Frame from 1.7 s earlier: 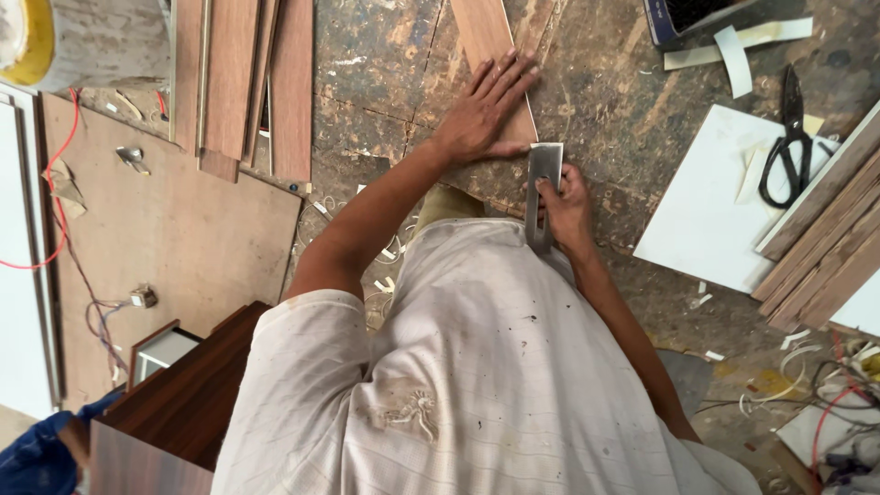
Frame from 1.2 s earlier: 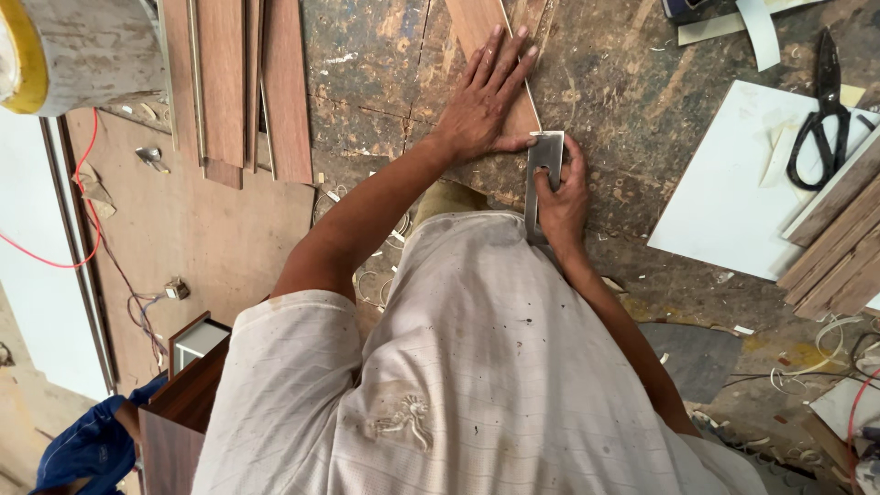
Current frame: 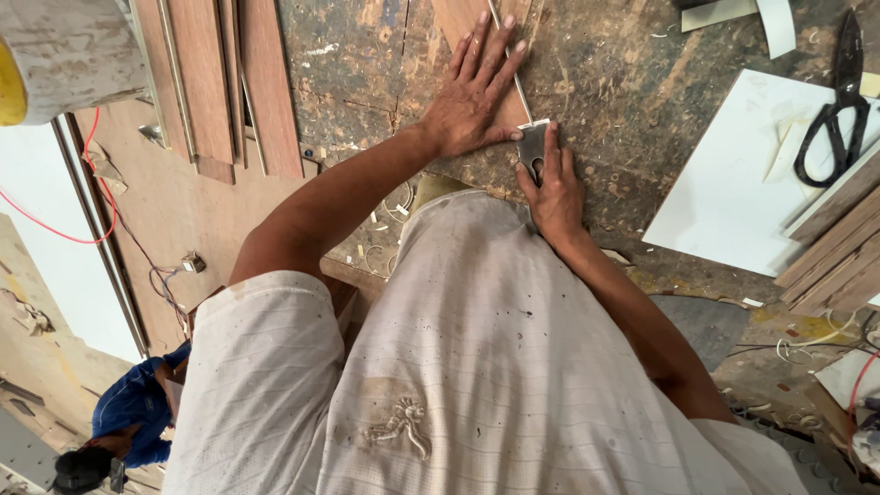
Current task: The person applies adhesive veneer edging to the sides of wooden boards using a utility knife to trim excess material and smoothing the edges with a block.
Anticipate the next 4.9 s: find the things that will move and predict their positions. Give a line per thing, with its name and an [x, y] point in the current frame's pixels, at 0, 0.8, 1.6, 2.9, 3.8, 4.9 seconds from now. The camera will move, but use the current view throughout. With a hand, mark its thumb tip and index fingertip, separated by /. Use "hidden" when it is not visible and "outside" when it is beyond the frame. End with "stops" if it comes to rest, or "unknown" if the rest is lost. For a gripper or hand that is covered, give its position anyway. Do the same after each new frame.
reddish wooden board: [478, 48] [474, 40] [466, 23] [481, 27] [487, 11] [488, 25]
flat steel plane blade: [536, 151] [539, 140] [558, 130] [533, 60] [528, 82] [521, 17]
long thin white edging strip: hidden hidden hidden [492, 79] [480, 105] [469, 44]
left hand: [525, 140]/[526, 38] [520, 144]/[524, 40] [514, 77]/outside outside outside outside
right hand: [520, 170]/[556, 123] [531, 162]/[540, 108] [550, 152]/[561, 96] [519, 83]/[520, 27] [519, 105]/[519, 49] [506, 37]/outside

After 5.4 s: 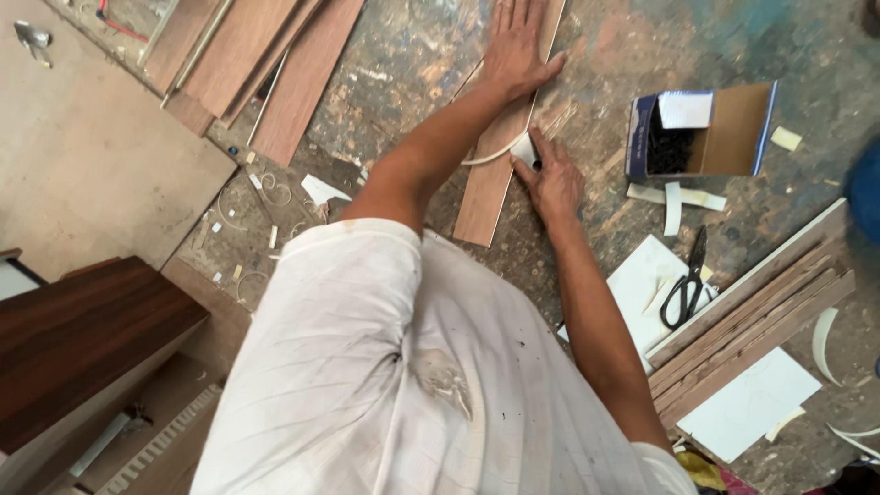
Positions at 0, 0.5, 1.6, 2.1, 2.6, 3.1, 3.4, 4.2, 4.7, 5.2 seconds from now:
reddish wooden board: [506, 124] [508, 117] [508, 73] [495, 102] [490, 122] [501, 148] [486, 100] [529, 153] [550, 132] [504, 101]
flat steel plane blade: [528, 153] [536, 121] [533, 91] [526, 96] [543, 40] outside [577, 78] [584, 139] [588, 177] [628, 241]
long thin white edging strip: [498, 154] [520, 100] [433, 68] [412, 118] [413, 41] [417, 13] outside outside outside hidden
left hand: [561, 57]/outside [556, 45]/outside [521, 140]/[481, 79] [500, 154]/[474, 105] [498, 179]/[475, 129] [508, 197]/[484, 150] [497, 151]/[467, 100] [514, 197]/[501, 140] [516, 166]/[508, 139] [507, 107]/[513, 84]
right hand: [512, 161]/[535, 127] [518, 127]/[542, 94] [518, 101]/[544, 62] [507, 106]/[528, 68] [527, 49]/[553, 6] outside [563, 79]/[586, 51] [527, 140]/[552, 123] [564, 140]/[587, 123] [600, 229]/[620, 217]

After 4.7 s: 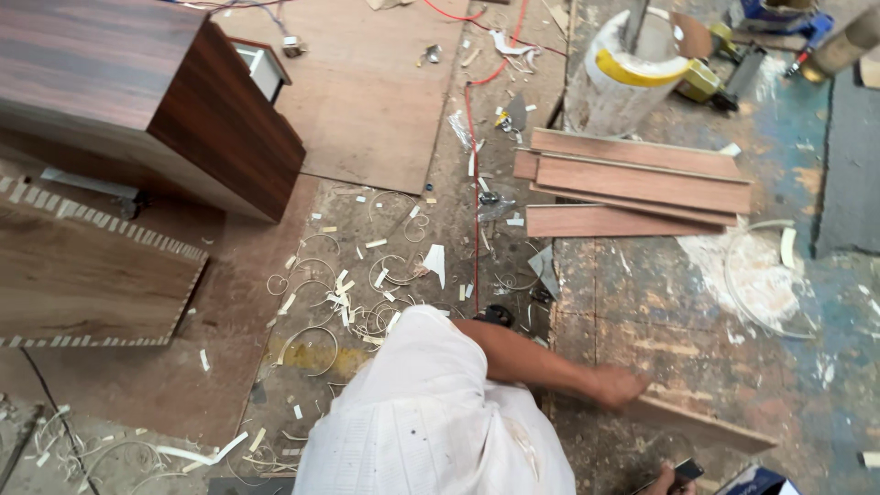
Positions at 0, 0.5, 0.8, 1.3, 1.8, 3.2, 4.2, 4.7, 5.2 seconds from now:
reddish wooden board: [674, 417] [669, 365] [669, 382] [669, 390] [664, 388] [651, 405] hidden hidden [636, 410]
flat steel plane blade: [683, 473] outside outside outside outside [628, 494] [631, 482] [651, 439] [667, 420]
small curled white edging shaving: hidden hidden hidden hidden hidden [629, 470] [634, 463] [654, 418] [671, 399]
left hand: [627, 407]/[638, 386] [668, 370]/[684, 364] [613, 419]/[669, 426] [616, 453]/[662, 445] [618, 484]/[654, 468] [616, 475]/[684, 484] unknown
right hand: [696, 432]/[717, 441] outside outside outside outside [608, 489]/[641, 481] [614, 480]/[642, 466] [635, 438]/[662, 424] [652, 419]/[678, 404]

